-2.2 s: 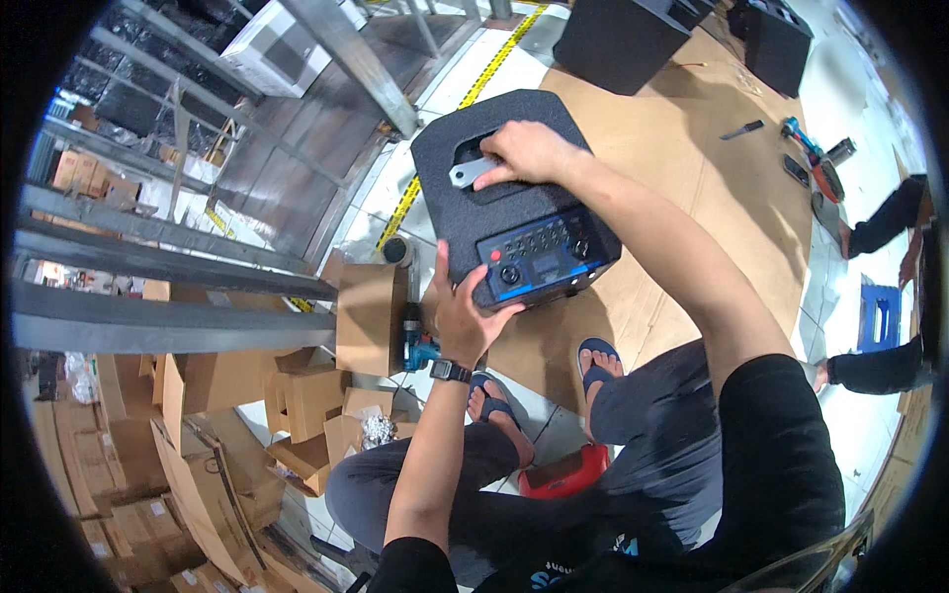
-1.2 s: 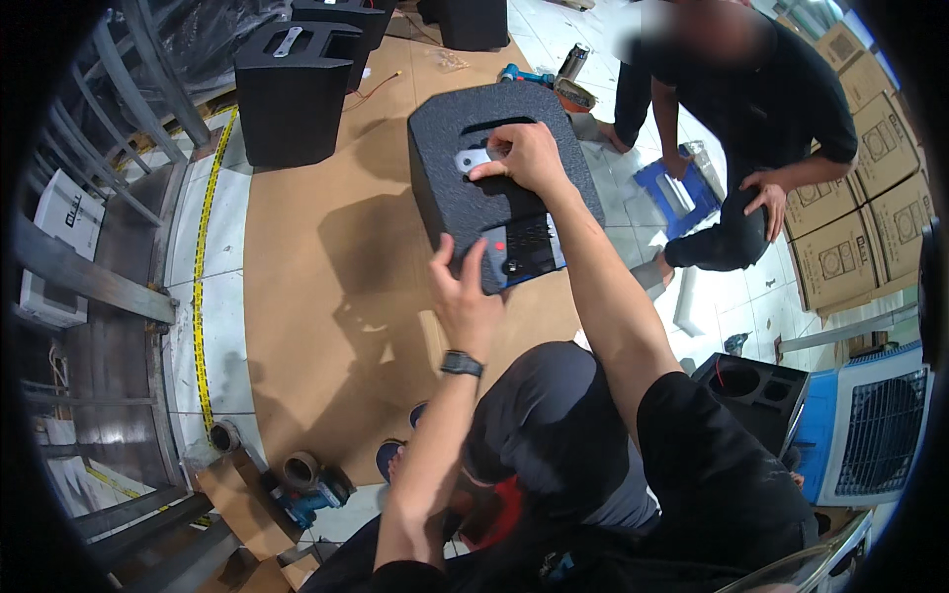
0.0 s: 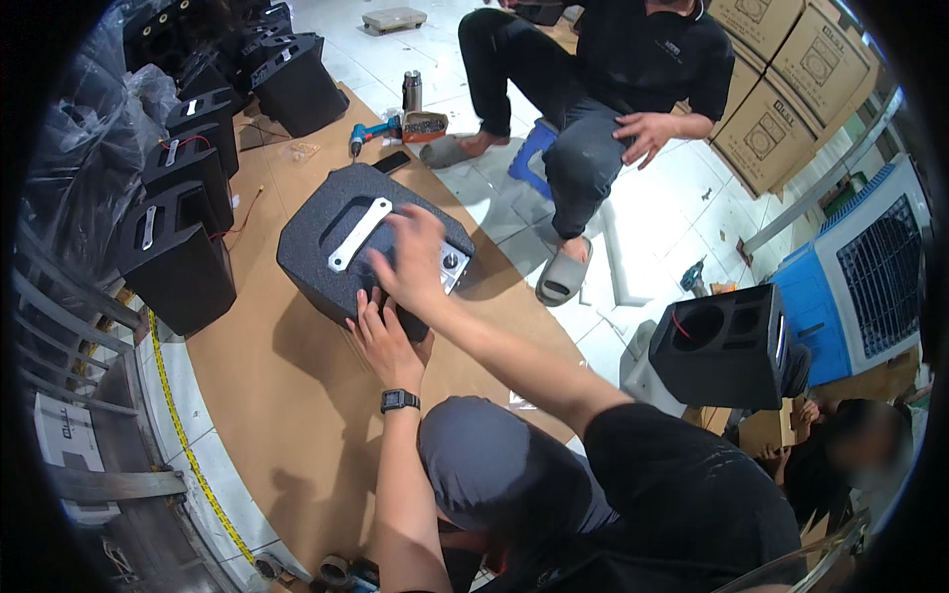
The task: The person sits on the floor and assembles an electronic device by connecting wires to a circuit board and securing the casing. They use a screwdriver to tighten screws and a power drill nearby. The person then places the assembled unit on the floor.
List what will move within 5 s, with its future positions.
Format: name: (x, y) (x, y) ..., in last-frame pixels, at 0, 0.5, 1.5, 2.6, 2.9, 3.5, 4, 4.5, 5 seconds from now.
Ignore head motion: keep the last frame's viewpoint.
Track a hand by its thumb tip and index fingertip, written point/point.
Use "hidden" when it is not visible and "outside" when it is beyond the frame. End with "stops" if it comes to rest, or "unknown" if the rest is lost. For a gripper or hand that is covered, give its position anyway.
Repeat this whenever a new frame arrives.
black portable speaker with silver handle: (371, 249) (384, 260) (380, 264) (383, 215) stops
left hand: (424, 322)/(393, 299) (421, 341)/(392, 300) outside outside outside outside outside (335, 571)/(324, 569) unknown
right hand: (374, 256)/(394, 224) (424, 289)/(467, 274) (426, 305)/(426, 297) (535, 429)/(532, 421) (487, 385)/(481, 381) outside/(276, 580) (325, 568)/(315, 558) (351, 557)/(345, 541) (674, 546)/(650, 522)

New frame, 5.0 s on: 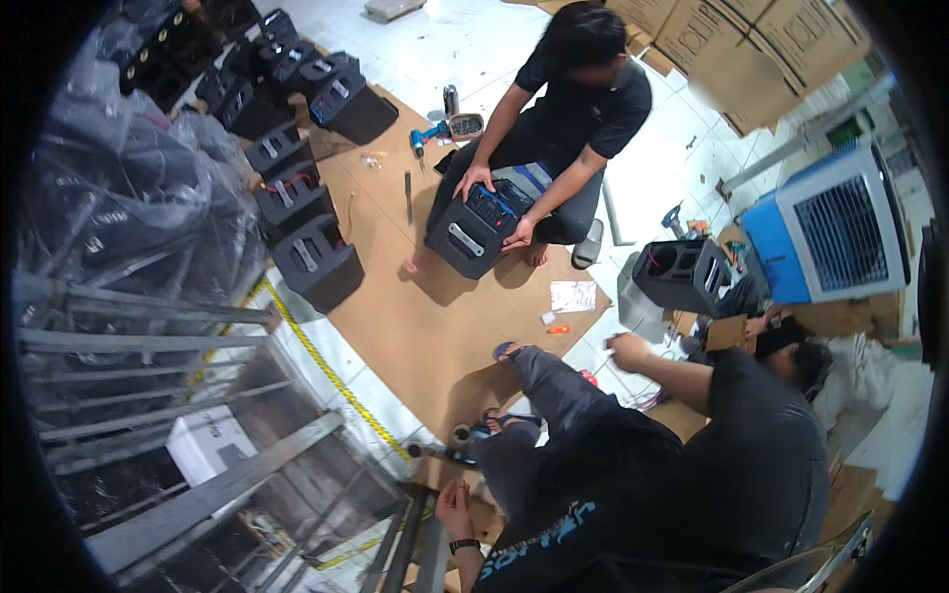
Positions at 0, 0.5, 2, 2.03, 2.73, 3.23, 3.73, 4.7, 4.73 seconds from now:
left hand: (460, 486)/(453, 480) (412, 422)/(397, 413) (619, 210)/(622, 201) (628, 203)/(630, 195) (697, 120)/(693, 118) (685, 78)/(683, 77) (677, 134)/(674, 141) (685, 125)/(692, 135) (686, 126)/(692, 136)
right hand: (613, 358)/(606, 351) (628, 473)/(630, 464) (634, 407)/(636, 402) (649, 393)/(651, 388) (728, 251)/(725, 248) (751, 171)/(747, 170) (698, 58)/(692, 50) (725, 92)/(721, 94) (726, 93)/(722, 94)

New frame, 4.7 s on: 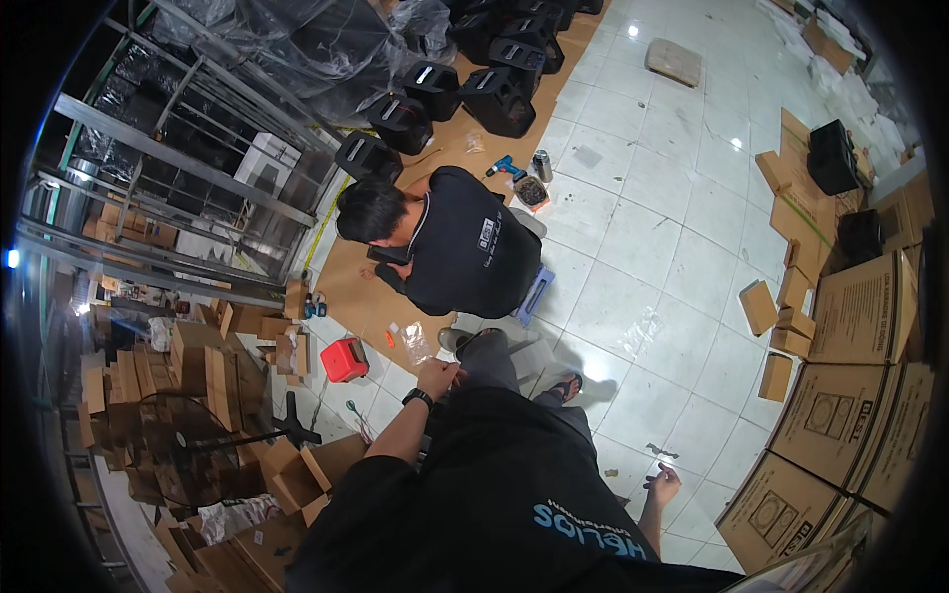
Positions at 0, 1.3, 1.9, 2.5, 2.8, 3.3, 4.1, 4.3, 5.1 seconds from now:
left hand: (455, 364)/(458, 378) (463, 381)/(458, 386) (567, 254)/(560, 259) (567, 236)/(564, 245) (639, 203)/(633, 211) (623, 125)/(619, 133) (666, 78)/(662, 87) (663, 67)/(660, 76) (632, 118)/(629, 125)
right hand: (662, 471)/(660, 464) (669, 431)/(671, 423) (723, 347)/(727, 329) (757, 223)/(752, 211) (766, 130)/(761, 121) (749, 103)/(745, 96) (728, 48)/(722, 45) (728, 49)/(721, 46) (648, 20)/(639, 21)

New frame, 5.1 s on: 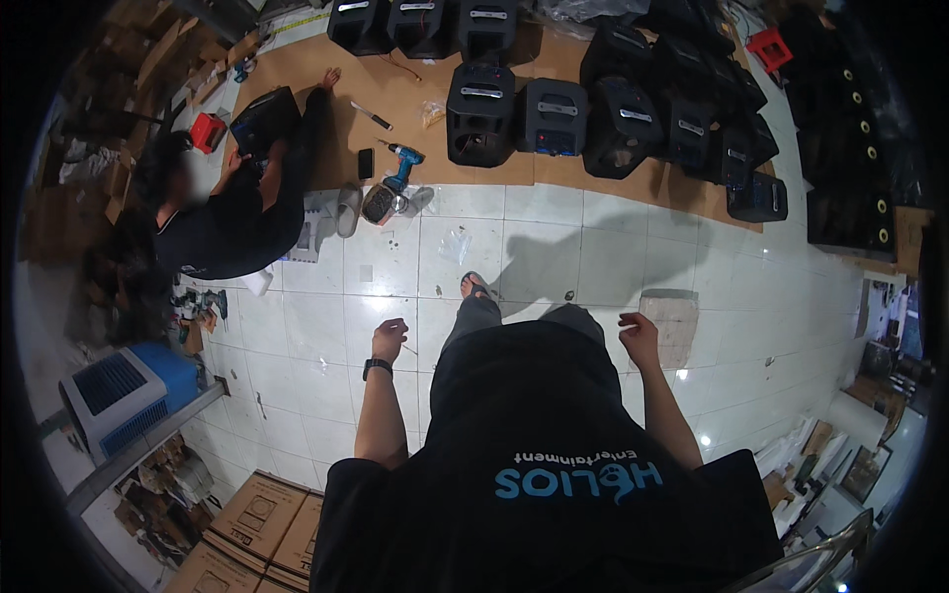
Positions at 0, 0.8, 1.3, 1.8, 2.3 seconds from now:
left hand: (403, 324)/(402, 320) (452, 356)/(452, 356) (460, 290)/(456, 289) (444, 185)/(442, 191) (465, 198)/(461, 205)
right hand: (623, 334)/(622, 316) (643, 239)/(635, 228) (657, 254)/(650, 246) (645, 207)/(638, 195) (657, 166)/(646, 154)

